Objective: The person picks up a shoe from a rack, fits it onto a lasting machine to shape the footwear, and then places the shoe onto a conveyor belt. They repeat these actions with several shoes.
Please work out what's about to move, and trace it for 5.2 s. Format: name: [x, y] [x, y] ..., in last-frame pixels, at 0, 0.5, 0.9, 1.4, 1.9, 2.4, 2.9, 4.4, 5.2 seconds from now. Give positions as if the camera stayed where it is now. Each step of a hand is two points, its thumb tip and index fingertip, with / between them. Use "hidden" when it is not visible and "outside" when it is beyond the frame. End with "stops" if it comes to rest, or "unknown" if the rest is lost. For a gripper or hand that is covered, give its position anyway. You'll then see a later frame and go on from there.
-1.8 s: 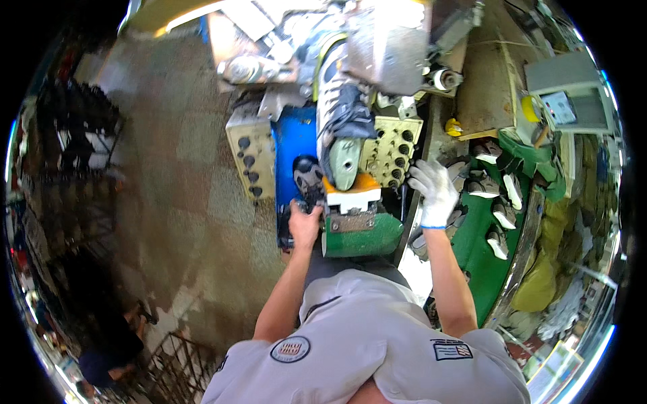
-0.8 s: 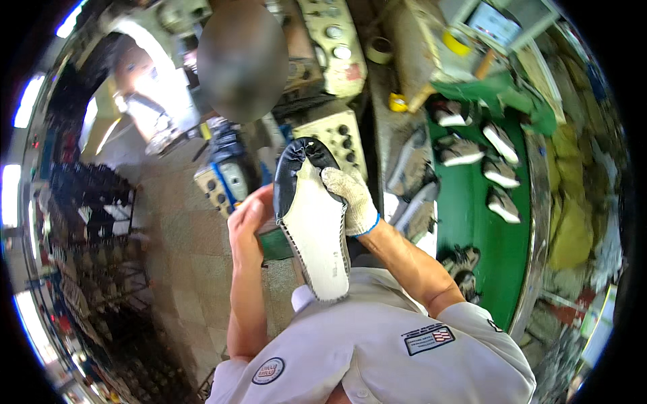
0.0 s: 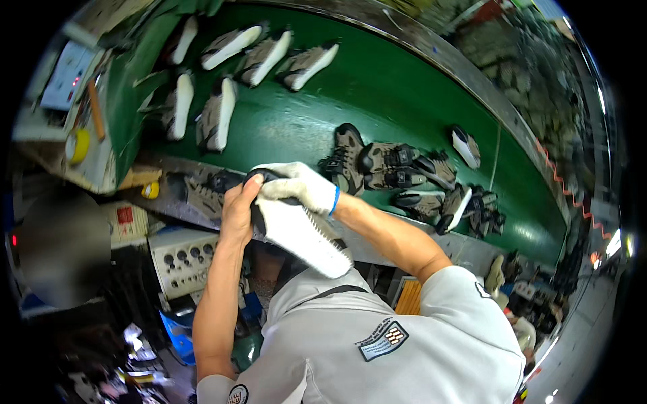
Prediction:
grey-brown sneaker with black toe: [298, 224] [370, 138] [350, 106] stops
grey-brown sneaker with black toe: hidden hidden hidden hidden hidden hidden hidden [223, 340] outside
grey-brown sneaker with black toe: [307, 65] [307, 65] [319, 65] [188, 211] [173, 368] [159, 377] [158, 369] [164, 378] [164, 378]
left hand: [258, 179]/[269, 179] [265, 214]/[265, 213] [237, 253]/[240, 253] [158, 254]/[160, 243] [166, 360]/[166, 355] [161, 374]/[155, 368] [168, 362]/[165, 352] [238, 326]/[242, 329] outside/[221, 392]
right hand: [269, 191]/[258, 180] [349, 114]/[357, 117] [304, 65]/[322, 73] [215, 189]/[202, 190] [168, 350]/[164, 337] [154, 357]/[148, 348] [156, 344]/[153, 338] [181, 295]/[179, 285] [183, 387]/[183, 377]

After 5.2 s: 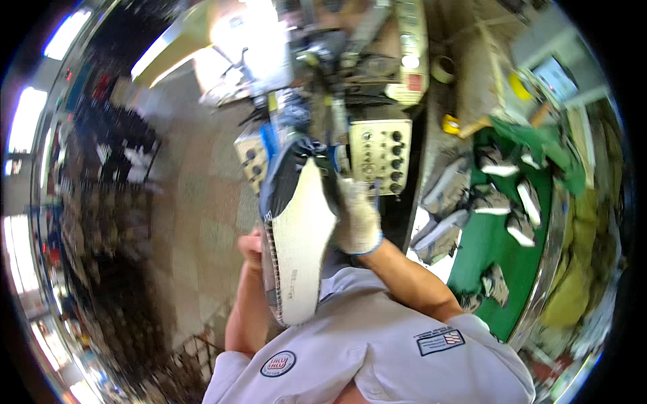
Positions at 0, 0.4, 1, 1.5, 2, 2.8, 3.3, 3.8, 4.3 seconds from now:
grey-brown sneaker with black toe: [298, 230] [483, 243] [511, 286] [483, 320] [501, 322] hidden hidden hidden hidden
grey-brown sneaker with black toe: [489, 199] [489, 199] [489, 199] [489, 199] [488, 203] [352, 155] [300, 119] [299, 115] [304, 121]
left hand: [267, 242]/[283, 214] [450, 169]/[449, 186] [499, 253]/[491, 253] [481, 259]/[471, 257] [422, 239]/[417, 239] [320, 135]/[319, 132] [279, 125]/[275, 116] [280, 122]/[299, 124] [287, 126]/[304, 127]
right hand: [360, 183]/[323, 164] [465, 226]/[459, 182] [495, 262]/[495, 240] [497, 294]/[492, 304] [486, 198]/[485, 209] [378, 153]/[362, 148] [326, 108]/[317, 103] [324, 111]/[313, 110] [327, 108]/[314, 114]

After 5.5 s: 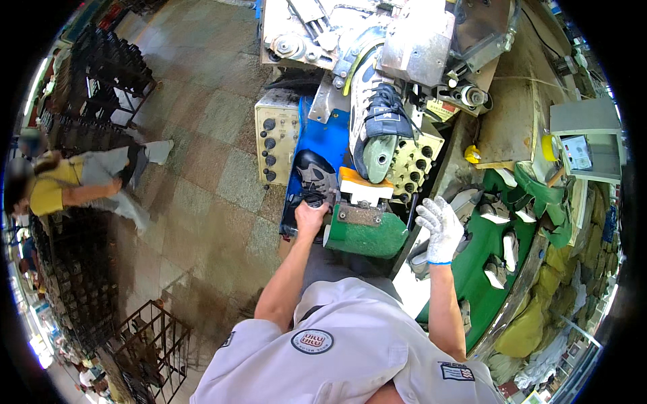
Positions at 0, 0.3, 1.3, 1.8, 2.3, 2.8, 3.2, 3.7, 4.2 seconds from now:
grey-brown sneaker with black toe: [315, 179] [284, 208] [471, 286] [452, 307] [452, 307] hidden hidden hidden hidden
grey-brown sneaker with black toe: [495, 272] [495, 272] [495, 272] [490, 274] [498, 269] [424, 182] [378, 120] [369, 101] [370, 104]
left hand: [318, 204]/[305, 206] [278, 239]/[273, 226] [492, 253]/[478, 251] [427, 255]/[420, 252] [458, 229]/[452, 225] [393, 140]/[386, 136] [334, 100]/[323, 85] [336, 97]/[353, 106] [333, 99]/[354, 113]
right hand: [443, 204]/[432, 196] [448, 210]/[431, 195] [494, 267]/[488, 254] [490, 262]/[478, 275] [492, 287]/[491, 268] [445, 187]/[428, 170] [401, 122]/[386, 109] [392, 103]/[378, 97] [392, 104]/[375, 102]

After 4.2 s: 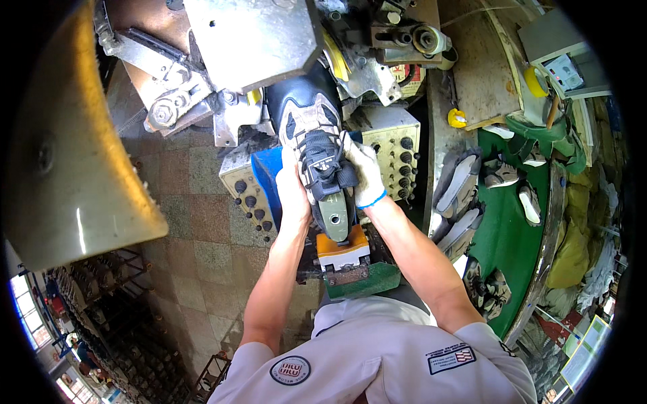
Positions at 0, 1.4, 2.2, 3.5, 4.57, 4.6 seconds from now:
grey-brown sneaker with black toe: hidden [310, 213] [359, 283] [437, 274] [488, 285] [488, 285]
grey-brown sneaker with black toe: [316, 151] [317, 168] [317, 168] hidden hidden hidden
grey-brown sneaker with black toe: [499, 173] [499, 173] [499, 173] [499, 173] [502, 186] [499, 185]
left hand: [283, 152]/[312, 154] [326, 229]/[307, 230] [345, 319]/[338, 282] [501, 267]/[493, 259] [431, 249]/[423, 250] [428, 251]/[420, 251]
right hand: [344, 134]/[326, 137] [446, 214]/[435, 209] [414, 292]/[367, 271] [495, 278]/[483, 257] [497, 182]/[493, 192] [494, 180]/[492, 192]

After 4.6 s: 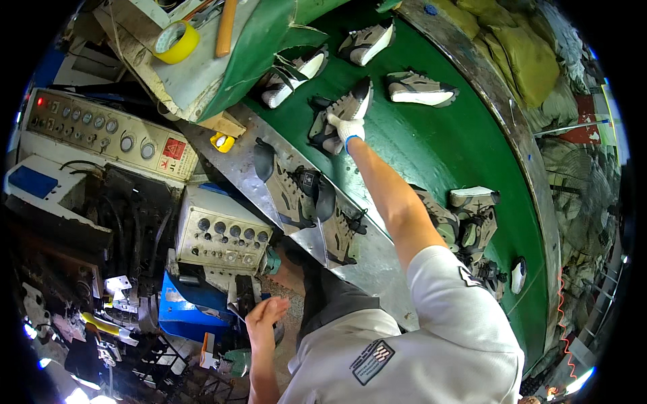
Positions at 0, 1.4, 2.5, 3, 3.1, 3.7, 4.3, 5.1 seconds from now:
grey-brown sneaker with black toe: hidden hidden hidden hidden hidden [230, 299] [213, 391] [319, 320]
grey-brown sneaker with black toe: [343, 115] [140, 343] [141, 340] [147, 343] stops
left hand: [273, 301]/[279, 298] [145, 337]/[141, 329] [149, 321]/[156, 309] [150, 321]/[158, 308] [171, 320]/[177, 311] [244, 301]/[233, 303] outside/[208, 390] [300, 267]/[307, 260]
right hand: [334, 117]/[355, 121] [142, 316]/[142, 308] [142, 301]/[146, 306] [146, 294]/[147, 295] [158, 288]/[165, 283] [221, 286]/[227, 270] [175, 374]/[171, 359] [318, 292]/[298, 251]

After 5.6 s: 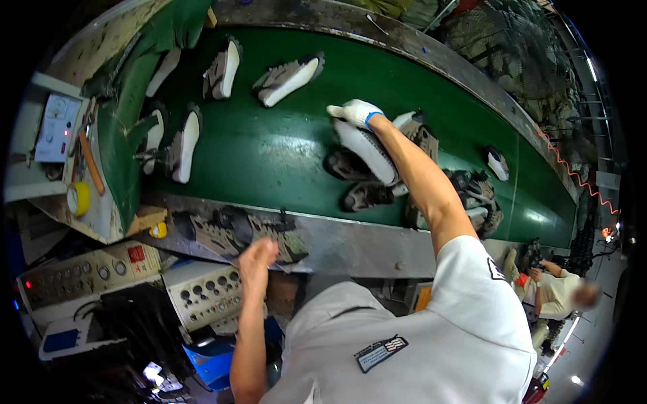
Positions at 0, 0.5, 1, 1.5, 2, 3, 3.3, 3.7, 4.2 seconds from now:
grey-brown sneaker with black toe: [364, 151] [368, 133] [368, 133] hidden hidden hidden hidden hidden hidden
grey-brown sneaker with black toe: [289, 79] [296, 78] [236, 202] [206, 373] [195, 389] [194, 379] [200, 380] [202, 371] [191, 365]
left hand: [266, 244]/[268, 241] [260, 297]/[261, 295] [203, 307]/[204, 298] [195, 385]/[194, 379] [201, 403]/[194, 400] [196, 391]/[197, 377] [196, 387]/[195, 378] [203, 386]/[203, 372] [259, 337]/[264, 341]
right hand: [328, 117]/[340, 120] [272, 84]/[306, 89] [259, 190]/[238, 195] [194, 368]/[193, 365] [183, 388]/[181, 382] [181, 376]/[185, 378] [177, 377]/[182, 378] [175, 368]/[181, 361] [201, 355]/[201, 342]

